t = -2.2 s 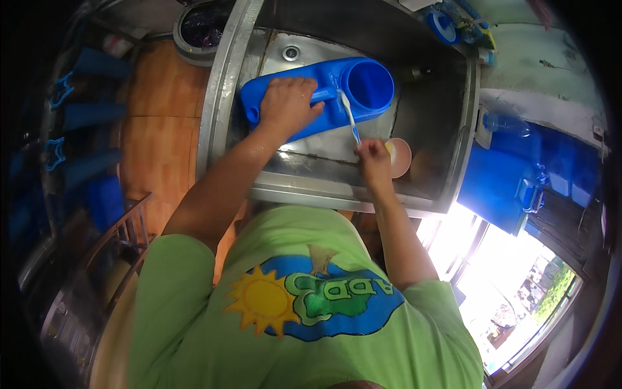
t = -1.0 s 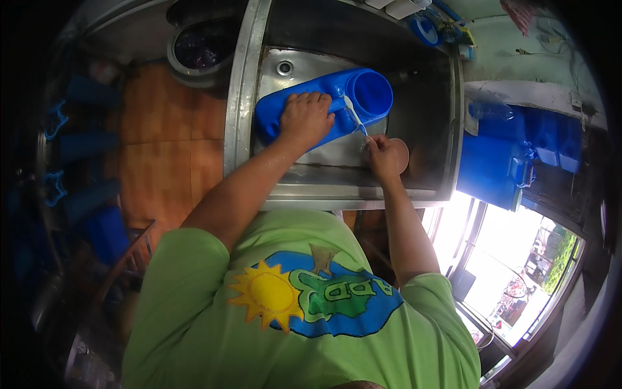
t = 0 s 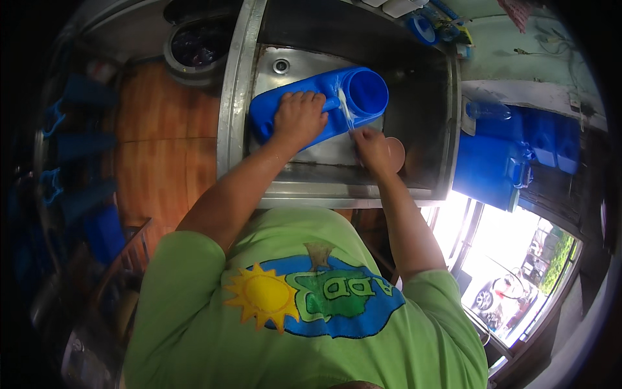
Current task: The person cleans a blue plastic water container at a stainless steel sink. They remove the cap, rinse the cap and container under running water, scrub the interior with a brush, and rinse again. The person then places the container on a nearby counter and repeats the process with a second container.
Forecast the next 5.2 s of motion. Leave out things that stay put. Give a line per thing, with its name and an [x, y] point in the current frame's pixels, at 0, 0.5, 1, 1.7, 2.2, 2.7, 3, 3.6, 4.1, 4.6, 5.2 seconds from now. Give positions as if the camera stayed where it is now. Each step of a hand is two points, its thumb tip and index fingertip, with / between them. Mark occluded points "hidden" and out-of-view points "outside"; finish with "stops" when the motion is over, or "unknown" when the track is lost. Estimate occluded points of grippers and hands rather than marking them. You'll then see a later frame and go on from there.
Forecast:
blue plastic water container: [319, 107] [321, 106] [324, 96] [316, 113] [315, 115] [307, 111] [308, 110] [320, 112] [338, 110] [332, 104] [326, 107]
white and blue toothbrush: [347, 114] [379, 116] [382, 152] [380, 133] [363, 125] [348, 128] [348, 127] [382, 121] [367, 118] [345, 92] [368, 95]
left hand: [324, 115]/[319, 103] [319, 113]/[314, 94] [310, 96]/[306, 81] [302, 163]/[306, 152] [309, 159]/[312, 148] [316, 156]/[318, 145] [318, 156]/[318, 145] [318, 154]/[319, 140] [346, 116]/[326, 99] [344, 112]/[326, 99] [316, 115]/[313, 100]
right hand: [351, 129]/[353, 143] [394, 116]/[395, 115] [393, 149]/[391, 148] [392, 140]/[391, 143] [382, 120]/[390, 117] [354, 116]/[353, 111] [354, 115]/[353, 114] [390, 128]/[395, 133] [374, 126]/[372, 133] [358, 103]/[362, 105] [378, 103]/[375, 110]

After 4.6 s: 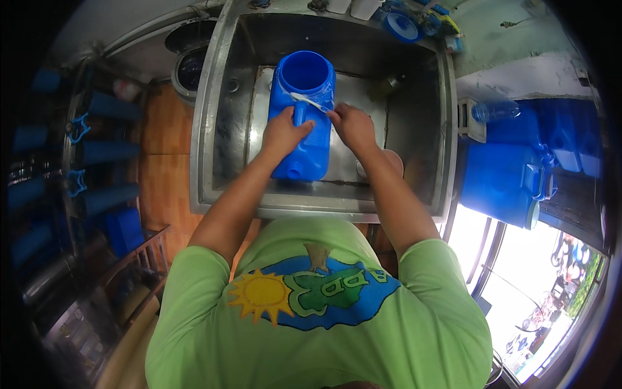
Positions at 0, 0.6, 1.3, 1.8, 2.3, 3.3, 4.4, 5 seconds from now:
blue plastic water container: [301, 117] [295, 121] [317, 113] [299, 97] [303, 93] [298, 92] [306, 88] [309, 104]
white and blue toothbrush: [315, 104] [346, 105] [326, 104] [379, 165] [388, 156] [336, 149] [335, 124] [325, 112]
left hand: [311, 124]/[297, 113] [282, 129]/[284, 115] [315, 127]/[301, 106] [290, 91]/[276, 87] [311, 90]/[300, 88] [315, 74]/[310, 79] [318, 83]/[315, 88] [326, 176]/[325, 158]
right hand: [328, 113]/[336, 115] [356, 112]/[356, 120] [341, 112]/[346, 115] [387, 162]/[390, 161] [399, 159]/[400, 159] [339, 141]/[329, 145] [359, 120]/[362, 118] [341, 112]/[353, 108]

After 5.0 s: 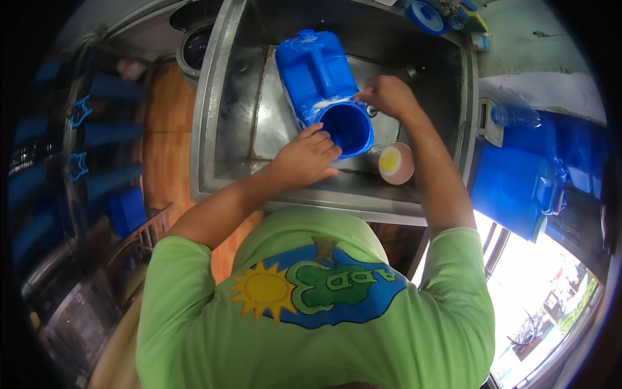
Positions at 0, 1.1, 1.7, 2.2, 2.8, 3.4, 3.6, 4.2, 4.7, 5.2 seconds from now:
blue plastic water container: [322, 91] [328, 113] [322, 107] [310, 104] [312, 105] [310, 106] [312, 107] [317, 106] [314, 105] [311, 104]
white and blue toothbrush: [338, 100] [393, 171] [393, 171] [399, 165] [407, 145] [397, 116] [393, 107] stops
white scrub brush with blue bristles: hidden hidden hidden hidden hidden outside outside [393, 55] [387, 110] [384, 140]
left hand: [334, 169]/[336, 151] [367, 126]/[377, 102] [371, 139]/[375, 119] [367, 134]/[367, 118] [359, 123]/[360, 111] [354, 126]/[360, 121] [355, 127]/[362, 121] [352, 125]/[362, 117] [355, 123]/[363, 117] [358, 124]/[366, 117]
right hand: [355, 101]/[368, 98] [404, 184]/[409, 187] [407, 187]/[412, 188] [410, 189]/[414, 185] [419, 160]/[421, 154] outside outside [370, 160]/[371, 160] [385, 128]/[390, 122] [375, 138]/[383, 137]

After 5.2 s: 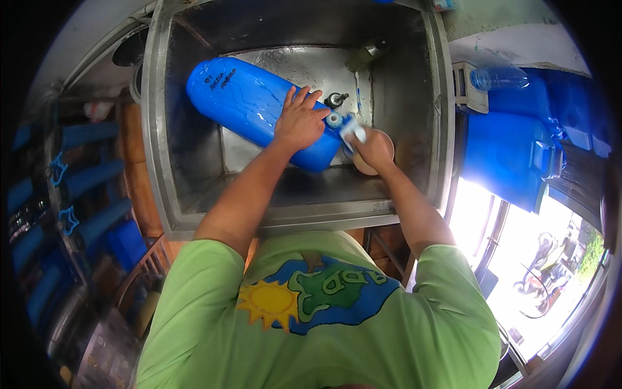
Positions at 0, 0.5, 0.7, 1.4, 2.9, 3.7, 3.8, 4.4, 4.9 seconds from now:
white scrub brush with blue bristles: [352, 132] [355, 141] [340, 114] [344, 113] [350, 120] [358, 135] [342, 111] [334, 121] [353, 143]
right hand: [341, 133]/[351, 128] [342, 136]/[354, 131] [341, 133]/[350, 127] [340, 131]/[349, 126] [345, 137]/[358, 134] [358, 139]/[364, 134] [347, 130]/[355, 126] [336, 142]/[347, 136] [359, 141]/[367, 132]

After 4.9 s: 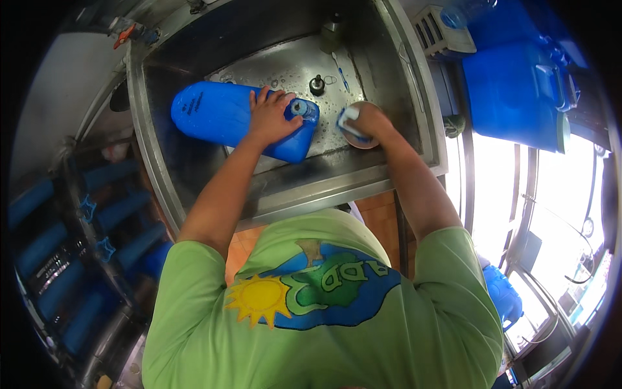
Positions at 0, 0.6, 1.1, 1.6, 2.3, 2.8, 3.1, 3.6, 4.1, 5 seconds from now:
blue plastic water container: [245, 120] [245, 119] [247, 124] [272, 134] [271, 155] [261, 154] [263, 154] [266, 154] stops
white scrub brush with blue bristles: [351, 123] [335, 66] stops
left hand: [297, 116]/[292, 99] [295, 121]/[298, 102] [287, 119]/[290, 100] [228, 119]/[231, 100] [219, 135]/[229, 132] [200, 133]/[210, 125] [208, 133]/[222, 126] [226, 139]/[230, 123] stops
right hand: [343, 118]/[352, 107] [306, 128]/[305, 107] [302, 121]/[299, 103] [244, 117]/[238, 101] [227, 146]/[226, 133] [227, 144]/[226, 131] [226, 141]/[223, 128] [228, 139]/[221, 127] [227, 140]/[220, 132] [224, 141]/[219, 135]

